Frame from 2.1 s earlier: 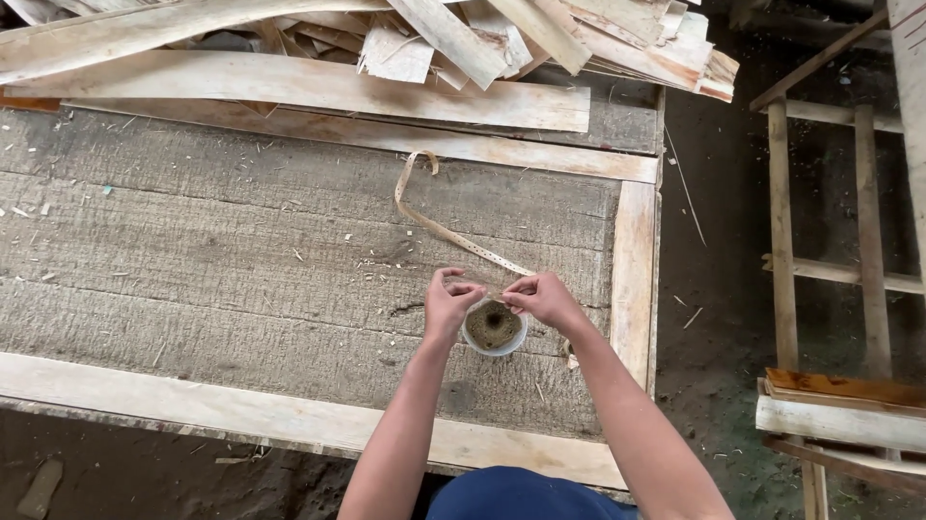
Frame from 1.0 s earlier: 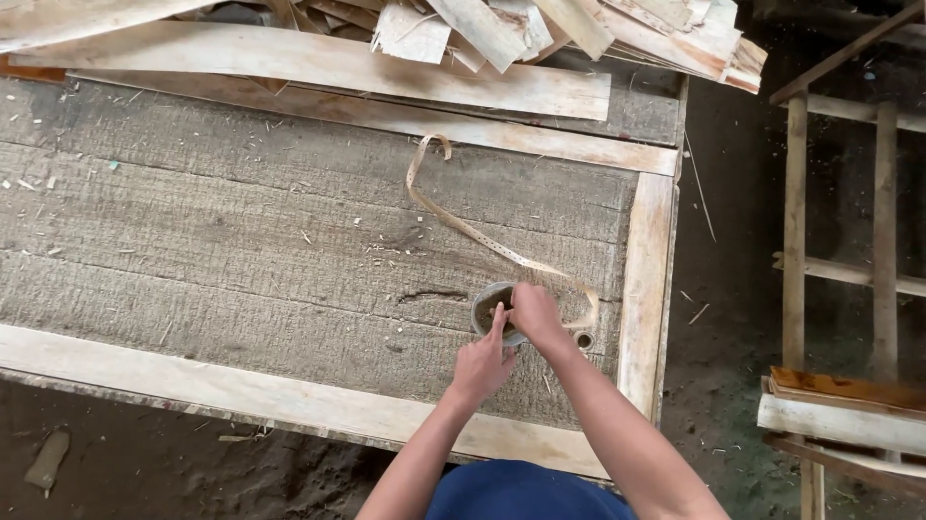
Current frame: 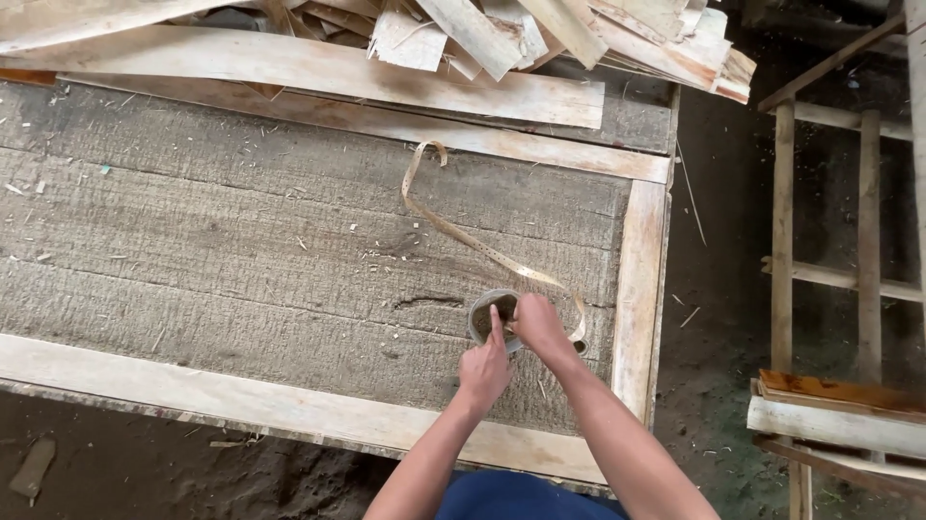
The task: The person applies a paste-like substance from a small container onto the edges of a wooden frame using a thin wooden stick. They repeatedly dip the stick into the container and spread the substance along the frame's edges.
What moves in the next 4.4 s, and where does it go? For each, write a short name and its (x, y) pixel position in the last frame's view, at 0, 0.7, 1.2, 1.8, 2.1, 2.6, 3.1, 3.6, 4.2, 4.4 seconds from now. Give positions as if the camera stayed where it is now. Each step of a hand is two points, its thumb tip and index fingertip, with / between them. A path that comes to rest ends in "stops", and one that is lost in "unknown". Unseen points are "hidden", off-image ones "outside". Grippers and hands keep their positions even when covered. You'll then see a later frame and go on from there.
long thin perforated paper tape strip: (485, 251) (521, 255) (522, 244) (528, 235) (522, 239) (519, 241) (513, 245) (525, 234) (535, 225) (524, 224)
left hand: (502, 368)/(491, 314) (535, 337)/(522, 311) (610, 208)/(614, 200) (620, 206)/(641, 181) (622, 208)/(646, 186) (627, 208)/(647, 192) (627, 212)/(644, 200) (632, 213)/(646, 199) (667, 230)/(664, 218) (628, 240)/(620, 222)
right hand: (512, 334)/(515, 330) (635, 240)/(634, 236) (667, 194)/(669, 192) (664, 187)/(662, 185) (664, 191)/(662, 189) (662, 192)/(658, 191) (656, 197)/(651, 196) (659, 200)/(661, 198) (661, 234)/(673, 221) (624, 252)/(628, 239)

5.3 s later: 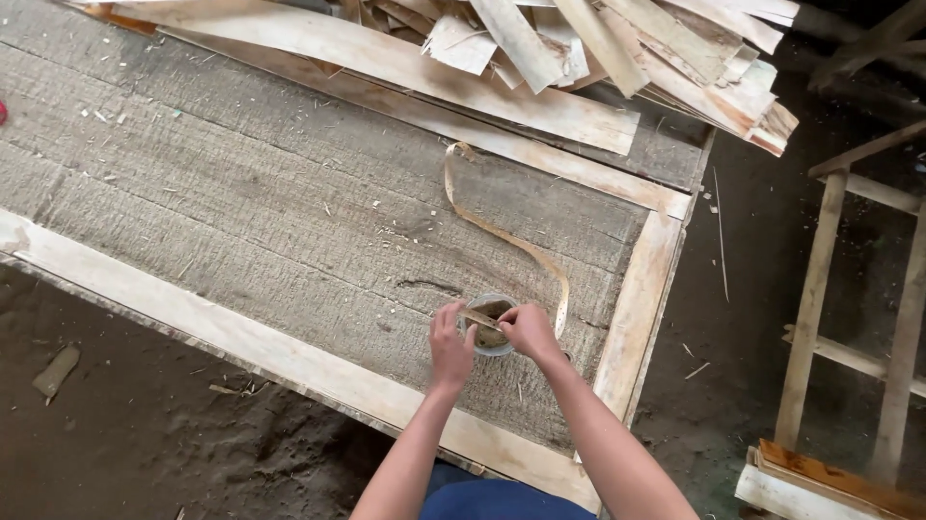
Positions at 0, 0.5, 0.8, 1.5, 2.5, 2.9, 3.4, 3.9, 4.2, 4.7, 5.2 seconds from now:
long thin perforated paper tape strip: (524, 246) (521, 241) (520, 242) (523, 241) (511, 241) (513, 240) (505, 239) (504, 240) (510, 235) (527, 229) (531, 250)
left hand: (475, 328)/(465, 305) (490, 354)/(497, 324) (499, 365)/(495, 314) (498, 367)/(492, 312) (635, 218)/(649, 216) (643, 227)/(664, 221) (639, 222)/(648, 235) (643, 225)/(651, 232) (643, 221)/(654, 226) (633, 216)/(668, 226) (509, 307)/(493, 279)
right hand: (496, 328)/(493, 326) (507, 332)/(504, 337) (505, 330)/(504, 333) (545, 320)/(544, 309) (650, 224)/(653, 231) (649, 232)/(651, 238) (649, 228)/(651, 232) (648, 234)/(644, 233) (636, 236)/(640, 234) (670, 294)/(685, 303) (637, 321)/(656, 320)

